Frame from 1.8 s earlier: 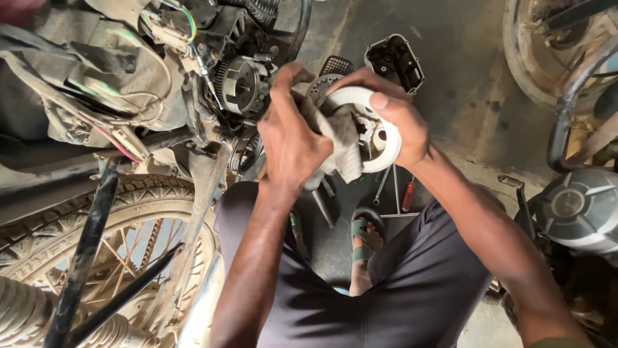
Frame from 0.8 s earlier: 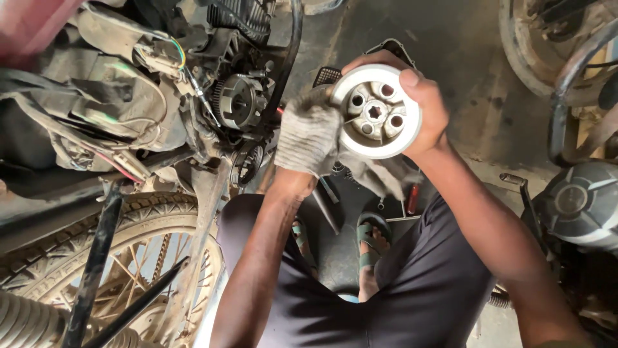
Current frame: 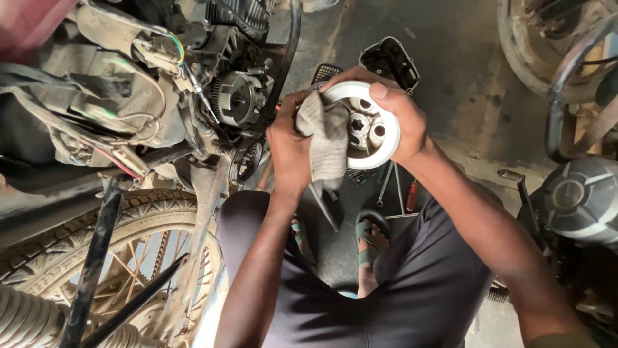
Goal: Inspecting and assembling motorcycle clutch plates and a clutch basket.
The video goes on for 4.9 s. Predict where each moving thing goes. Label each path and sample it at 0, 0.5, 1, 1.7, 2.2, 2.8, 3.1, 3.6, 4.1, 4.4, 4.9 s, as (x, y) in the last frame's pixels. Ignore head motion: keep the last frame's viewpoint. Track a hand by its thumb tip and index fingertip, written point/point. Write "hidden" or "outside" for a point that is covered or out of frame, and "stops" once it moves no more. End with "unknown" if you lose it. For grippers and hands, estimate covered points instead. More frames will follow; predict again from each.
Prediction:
silver toothed clutch hub: (359, 126) (361, 130) (349, 126) (340, 125) (341, 130) (339, 136) (341, 138) (364, 138) (346, 147) (338, 149) (339, 111)
grey knitted rag: (325, 137) (334, 144) (323, 150) (327, 145) (305, 140) (322, 143) (327, 144) (340, 153) (312, 136) (316, 131) (325, 142)
left hand: (337, 118)/(312, 94) (351, 136)/(342, 116) (330, 132)/(326, 114) (345, 121)/(306, 90) (312, 113)/(304, 92) (337, 120)/(313, 102) (332, 117)/(316, 105) (337, 120)/(313, 89) (316, 114)/(288, 94) (332, 126)/(301, 102) (326, 117)/(357, 111)
right hand: (376, 87)/(331, 87) (361, 104)/(324, 98) (338, 133)/(325, 101) (345, 135)/(322, 98) (354, 86)/(319, 95) (326, 108)/(313, 104) (331, 105)/(315, 109) (347, 83)/(325, 109) (337, 90)/(316, 120) (332, 98)/(318, 123) (330, 106)/(327, 78)

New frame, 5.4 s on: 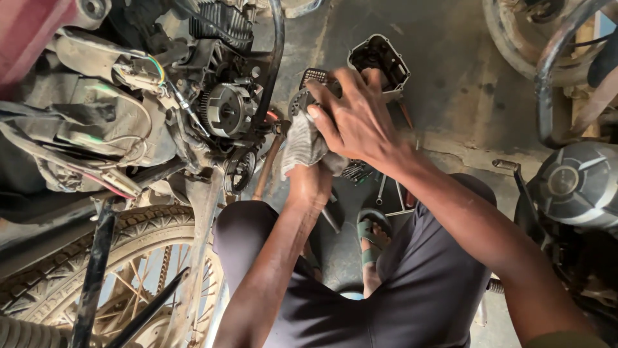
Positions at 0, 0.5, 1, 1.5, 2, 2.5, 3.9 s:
silver toothed clutch hub: (326, 104) (317, 115) (325, 117) (333, 105) (334, 95) (334, 119) (315, 121)
grey knitted rag: (305, 145) (276, 141) (281, 140) (310, 148) (297, 146) (274, 140) (258, 146)
left hand: (302, 125)/(318, 119) (283, 130)/(290, 129) (284, 115)/(286, 103) (332, 157)/(334, 159) (322, 136)/(297, 113) (293, 118)/(294, 106) (273, 131)/(268, 121)
right hand: (313, 110)/(313, 83) (392, 44)/(353, 46) (337, 85)/(321, 89) (359, 77)/(341, 79) (375, 74)/(352, 70) (352, 84)/(333, 89) (340, 122)/(321, 91)

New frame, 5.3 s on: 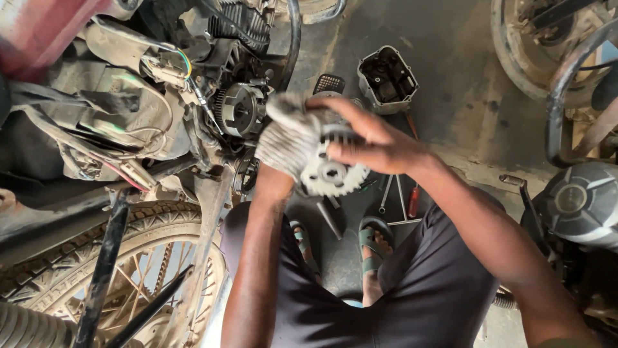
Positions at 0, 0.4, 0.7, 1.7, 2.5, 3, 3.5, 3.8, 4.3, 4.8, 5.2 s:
silver toothed clutch hub: (333, 162) (341, 160) (346, 179) (366, 109) (344, 136) (346, 131) (345, 125) (350, 133) (348, 125) (352, 117) (333, 129)
grey knitted rag: (288, 137) (298, 139) (308, 155) (317, 154) (304, 153) (311, 148) (327, 151) (316, 150) (333, 170) (341, 170) (327, 173)
left hand: (314, 126)/(314, 130) (323, 126)/(322, 124) (320, 158)/(313, 142) (330, 135)/(328, 127) (305, 133)/(300, 119) (318, 131)/(312, 121) (335, 133)/(317, 119) (326, 134)/(317, 119) (349, 167)/(340, 157) (354, 146)/(305, 112) (314, 142)/(303, 127)
right hand: (332, 154)/(312, 107) (341, 149)/(326, 90) (340, 184)/(315, 114) (396, 80)/(389, 40) (360, 115)/(351, 82) (356, 115)/(348, 79) (383, 107)/(341, 77) (399, 81)/(348, 82) (422, 73)/(372, 77) (430, 93)/(378, 85) (388, 134)/(356, 102)

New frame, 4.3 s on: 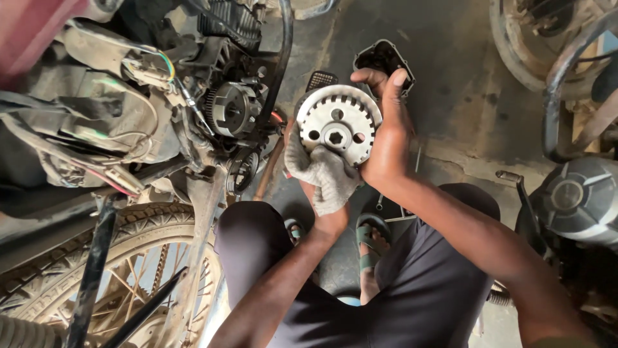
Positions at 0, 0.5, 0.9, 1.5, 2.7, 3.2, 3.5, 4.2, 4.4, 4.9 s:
silver toothed clutch hub: (337, 129) (339, 122) (321, 133) (336, 122) (321, 142) (311, 146) (324, 129) (405, 68) (402, 70) (374, 86)
grey knitted rag: (324, 174) (331, 176) (319, 176) (331, 169) (308, 170) (306, 168) (320, 170) (393, 201) (385, 203) (361, 187)
left hand: (341, 170)/(331, 161) (343, 150)/(291, 117) (305, 145)/(294, 130) (347, 151)/(293, 111) (328, 150)/(313, 131) (306, 149)/(320, 136) (303, 161)/(320, 152) (404, 197)/(398, 173) (397, 192)/(401, 194) (341, 184)/(346, 182)
right hand: (409, 76)/(359, 80) (417, 97)/(365, 89) (374, 141)/(342, 107) (392, 117)/(356, 95) (344, 178)/(336, 126) (348, 146)/(325, 120) (381, 95)/(343, 98) (484, 40)/(438, 40) (483, 41)/(437, 39) (470, 45)/(405, 44)

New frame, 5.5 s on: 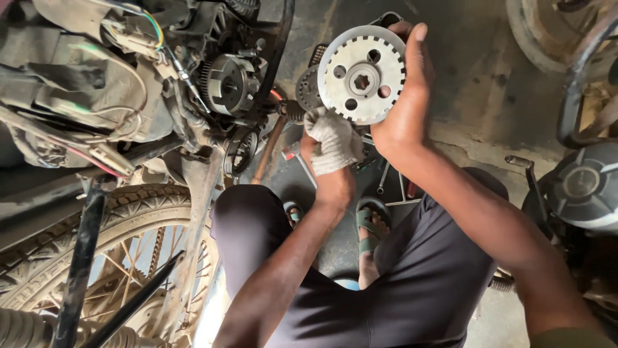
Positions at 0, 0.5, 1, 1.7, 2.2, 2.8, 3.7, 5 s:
silver toothed clutch hub: (362, 77) (354, 108) (315, 75) (314, 151) (314, 195) (371, 59) (378, 42) (205, 104)
grey knitted rag: (333, 141) (292, 127) (277, 120) (269, 125) (284, 121) (371, 158) (407, 162) (362, 192)
left hand: (339, 118)/(337, 118) (311, 98)/(308, 74) (291, 97)/(266, 74) (280, 105)/(282, 87) (303, 127)/(298, 100) (372, 152)/(374, 138) (395, 160)/(384, 145) (122, 109)/(179, 31)
right hand: (429, 31)/(395, 37) (386, 24)/(346, 57) (309, 111)/(352, 28) (326, 185)/(314, 129) (342, 230)/(321, 186) (397, 100)/outside (397, 65)/outside (300, 167)/(279, 138)

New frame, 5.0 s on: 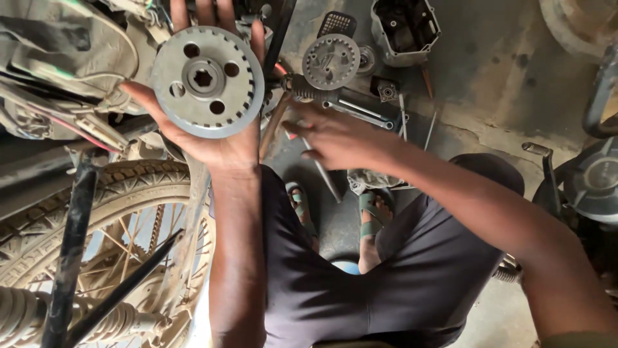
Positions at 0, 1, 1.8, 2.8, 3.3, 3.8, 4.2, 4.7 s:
silver toothed clutch hub: (207, 81) (209, 89) (205, 90) (204, 88) (201, 86) (198, 90) (199, 86) (200, 86)
left hand: (117, 84)/outside (113, 86)/(178, 4) (112, 86)/(173, 1) (105, 77)/outside (103, 77)/outside (103, 81)/outside (105, 73)/outside (104, 73)/outside
right hand: (306, 152)/(286, 121) (287, 137)/(255, 119) (278, 140)/(254, 126) (274, 139)/(247, 120) (279, 134)/(245, 117) (274, 137)/(243, 118) (273, 137)/(246, 118) (271, 134)/(245, 114)

